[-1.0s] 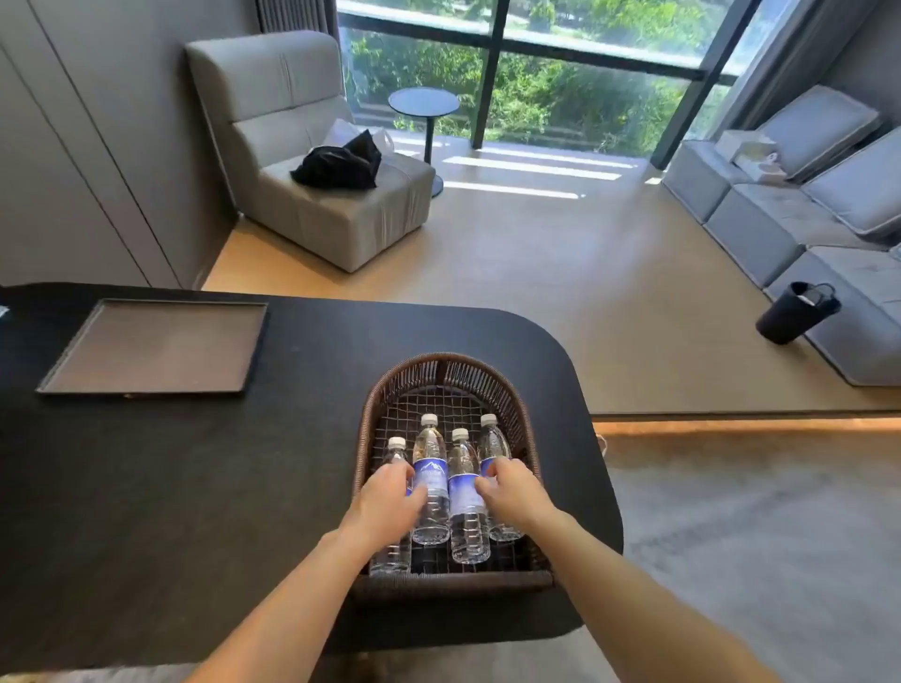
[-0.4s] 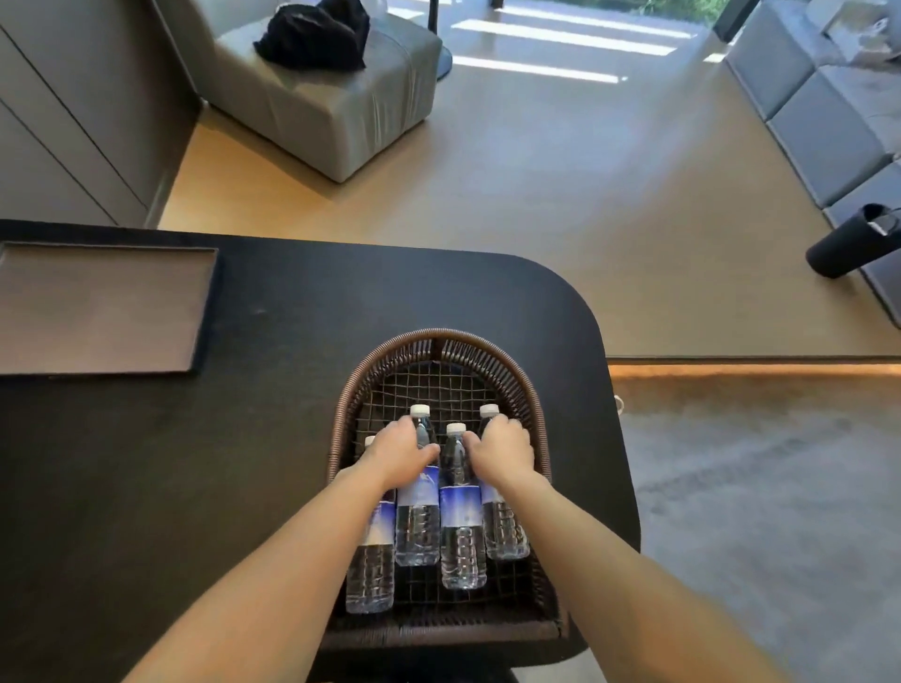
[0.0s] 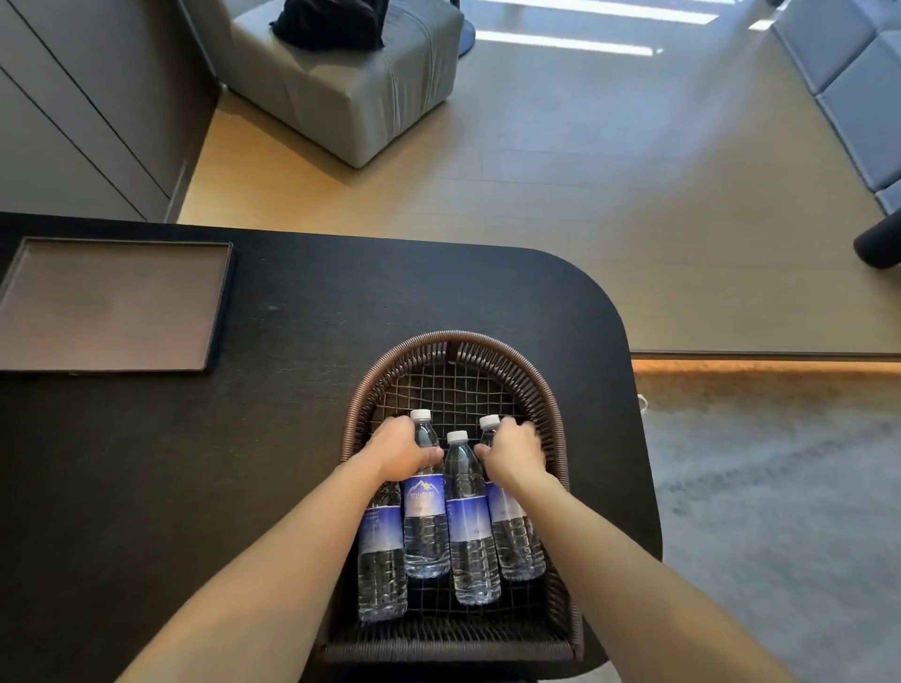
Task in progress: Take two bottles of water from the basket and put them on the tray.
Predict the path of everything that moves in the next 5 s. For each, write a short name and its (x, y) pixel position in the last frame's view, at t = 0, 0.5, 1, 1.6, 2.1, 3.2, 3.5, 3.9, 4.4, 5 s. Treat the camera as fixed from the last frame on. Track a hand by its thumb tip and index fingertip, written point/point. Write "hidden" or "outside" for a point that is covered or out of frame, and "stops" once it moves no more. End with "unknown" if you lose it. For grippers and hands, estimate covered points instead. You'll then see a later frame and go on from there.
clear water bottle with blue label: (425, 496) (427, 505) (421, 538) (244, 644) outside outside outside (7, 226) (13, 224) (16, 232)
clear water bottle with blue label: (508, 500) (504, 512) (508, 564) (380, 681) (96, 555) (36, 235) (48, 228) (57, 221) (65, 221) (71, 231)
left hand: (442, 455)/(421, 446) (447, 473)/(431, 439) (441, 539)/(436, 504) outside/(236, 612) outside outside outside outside outside (18, 418)/(27, 398)
right hand: (478, 445)/(502, 434) (469, 466)/(502, 440) (479, 547)/(512, 498) (350, 677)/(402, 612) outside/(81, 477) outside outside/(7, 183) outside/(10, 175) outside/(26, 184) (119, 409)/(161, 386)

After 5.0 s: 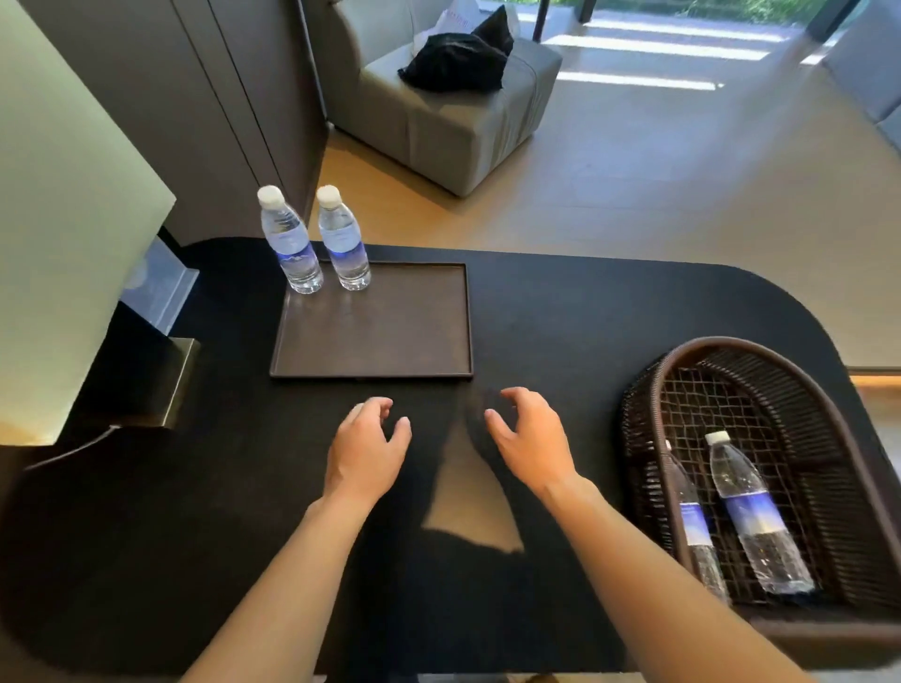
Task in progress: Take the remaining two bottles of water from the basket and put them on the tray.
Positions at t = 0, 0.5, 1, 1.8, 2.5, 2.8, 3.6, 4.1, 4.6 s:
clear water bottle with blue label: (691, 524) (691, 524) (691, 524) (708, 531) (725, 531) (765, 532) (624, 492) (353, 329) (291, 286)
clear water bottle with blue label: (755, 514) (755, 514) (755, 514) (766, 517) (796, 532) (834, 546) (761, 482) (439, 330) (351, 283)
left hand: (403, 417)/(390, 401) (726, 571)/(704, 543) (757, 522)/(707, 487) (758, 500)/(703, 489) (763, 503)/(736, 491) (815, 527)/(795, 496) (668, 500)/(630, 455) (376, 330)/(338, 293) (307, 289)/(273, 262)
right hand: (490, 409)/(504, 390) (795, 569)/(794, 550) (806, 526)/(811, 524) (758, 484)/(766, 477) (788, 512)/(791, 498) (832, 542)/(850, 511) (756, 500)/(791, 433) (417, 341)/(447, 292) (328, 288)/(353, 255)

